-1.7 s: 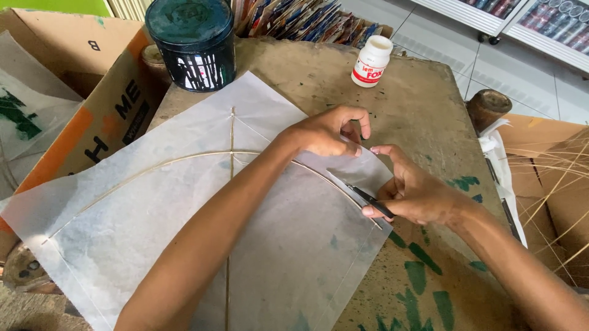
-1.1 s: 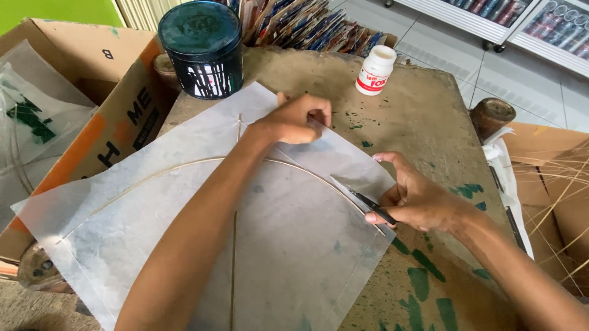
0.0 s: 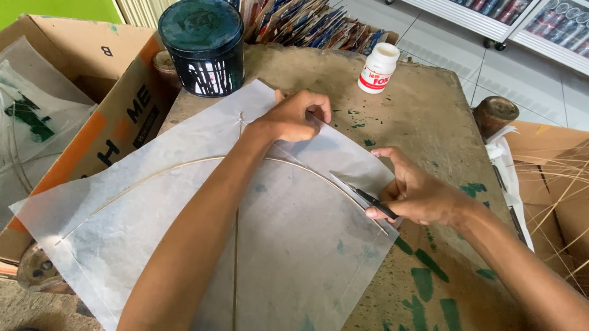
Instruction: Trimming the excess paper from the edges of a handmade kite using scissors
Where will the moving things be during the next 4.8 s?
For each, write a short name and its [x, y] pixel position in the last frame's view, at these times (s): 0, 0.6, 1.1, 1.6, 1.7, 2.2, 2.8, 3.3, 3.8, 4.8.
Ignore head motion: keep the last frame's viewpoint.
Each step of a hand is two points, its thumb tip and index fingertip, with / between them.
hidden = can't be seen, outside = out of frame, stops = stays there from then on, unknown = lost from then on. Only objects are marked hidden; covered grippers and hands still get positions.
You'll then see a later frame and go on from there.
black-handled scissors: [371, 200] [368, 197] [364, 194] [364, 193] [363, 193] [359, 191] [355, 187] [353, 187] [349, 182] [346, 179]
right hand: [369, 218]/[368, 161] [367, 213]/[368, 153] [359, 210]/[361, 149] [361, 209]/[361, 151] [360, 207]/[361, 151] [355, 206]/[358, 149] [350, 203]/[351, 147] [349, 202]/[350, 145] [343, 195]/[344, 142] [341, 195]/[342, 141]

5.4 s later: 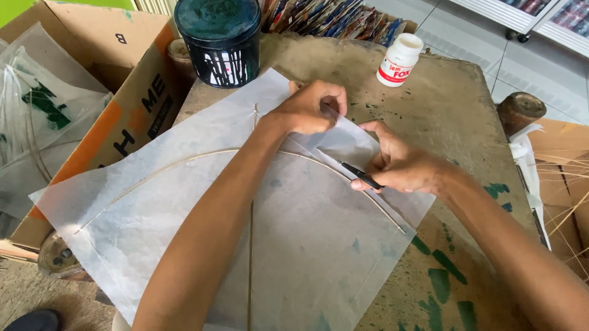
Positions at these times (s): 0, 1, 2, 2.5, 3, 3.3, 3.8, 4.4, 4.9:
black-handled scissors: [358, 174] [352, 169] [352, 169] [351, 167] [349, 166] [349, 166] [346, 165] [343, 162] [339, 159]
left hand: [328, 123]/[345, 118] [331, 122]/[344, 116] [294, 93]/[303, 95] [294, 94]/[304, 95] [293, 94]/[302, 96] [298, 95]/[303, 96] stops
right hand: [353, 190]/[356, 135] [347, 183]/[351, 132] [346, 183]/[351, 129] [345, 180]/[351, 129] [342, 181]/[348, 124] [342, 180]/[347, 124] [342, 179]/[345, 127] [338, 176]/[342, 120] [335, 173]/[338, 116]

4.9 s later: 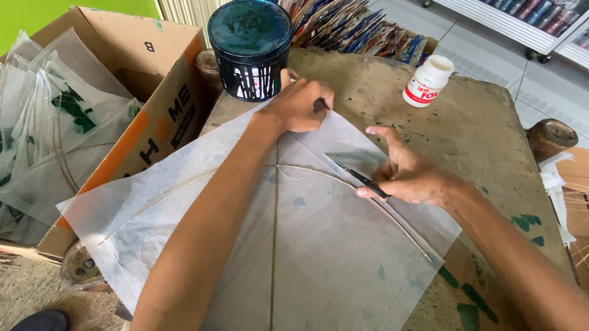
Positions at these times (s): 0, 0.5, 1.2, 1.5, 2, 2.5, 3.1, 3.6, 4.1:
black-handled scissors: [364, 180] [360, 178] [356, 172] [352, 172] [349, 170] [345, 167] [344, 165] [341, 161] [338, 159]
right hand: [360, 195]/[364, 135] [356, 192]/[363, 129] [347, 185]/[356, 123] [345, 187]/[351, 124] [343, 185]/[348, 125] [338, 180]/[350, 114] [337, 179]/[346, 114] [331, 172]/[344, 113] [329, 170]/[341, 113]

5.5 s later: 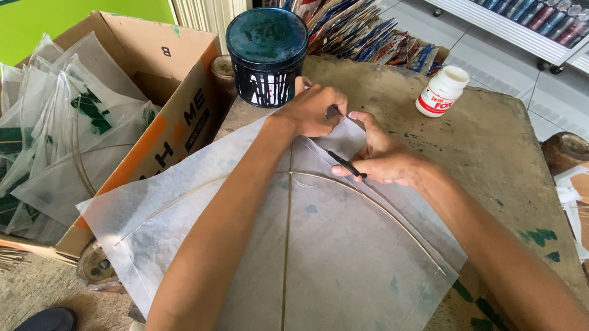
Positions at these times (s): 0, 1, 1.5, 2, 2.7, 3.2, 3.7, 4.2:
black-handled scissors: [343, 163] [337, 157] [336, 156] [335, 156] [331, 153] [329, 150] [326, 147] [324, 147]
left hand: [339, 120]/[344, 120] [318, 113]/[330, 109] [313, 107]/[326, 102] [312, 102]/[326, 101] [319, 95]/[329, 97] [316, 99]/[322, 105] stops
right hand: [333, 174]/[348, 119] [325, 167]/[343, 117] [325, 165]/[344, 115] [325, 165]/[342, 116] [318, 162]/[337, 113] [315, 159]/[335, 111] [312, 156]/[332, 109] [312, 156]/[332, 105]

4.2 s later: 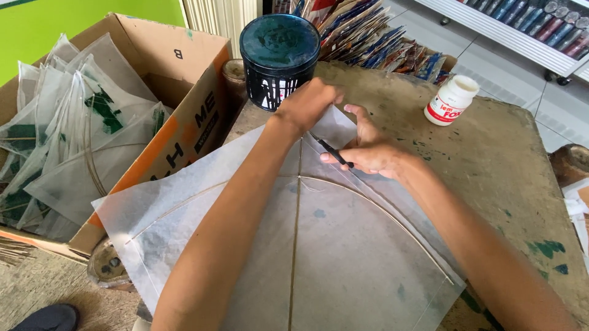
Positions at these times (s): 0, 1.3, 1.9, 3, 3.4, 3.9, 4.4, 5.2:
white paper kite with bamboo frame: [295, 239] [287, 247] [284, 246] [286, 251] stops
left hand: [327, 103]/[331, 109] [319, 100]/[333, 94] [275, 119]/[273, 112] [309, 123]/[311, 114] [300, 134]/[330, 99] stops
right hand: [321, 161]/[342, 111] [314, 157]/[339, 107] [320, 157]/[343, 109] [331, 164]/[352, 120] [325, 162]/[346, 121] [322, 156]/[341, 122] [317, 157]/[338, 122] [318, 161]/[336, 124]

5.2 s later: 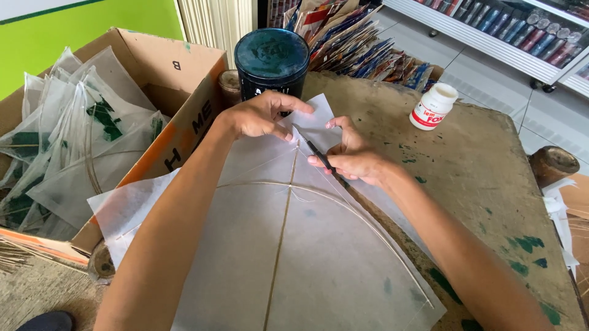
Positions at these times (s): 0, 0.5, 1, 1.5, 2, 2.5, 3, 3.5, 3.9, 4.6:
black-handled scissors: [317, 153] [316, 146] [313, 145] [339, 156] [424, 151] [529, 174] outside outside outside outside
strip of white paper: [377, 197] [376, 197] [374, 193] [391, 199] [431, 239] [472, 260] [501, 280] [510, 273] [504, 275] outside
left hand: [293, 138]/[316, 107] [291, 141]/[313, 109] [291, 143]/[314, 110] [299, 132]/[311, 110] [384, 123]/[377, 111] [452, 155]/[457, 159] [503, 202]/[508, 211] [546, 260]/[571, 253] [539, 251]/[543, 244] outside/[581, 243]
right hand: [307, 163]/[324, 129] [306, 152]/[323, 127] [299, 151]/[318, 123] [333, 170]/[349, 131] [450, 148]/[417, 162] [539, 174]/[479, 167] outside outside [585, 262]/outside outside

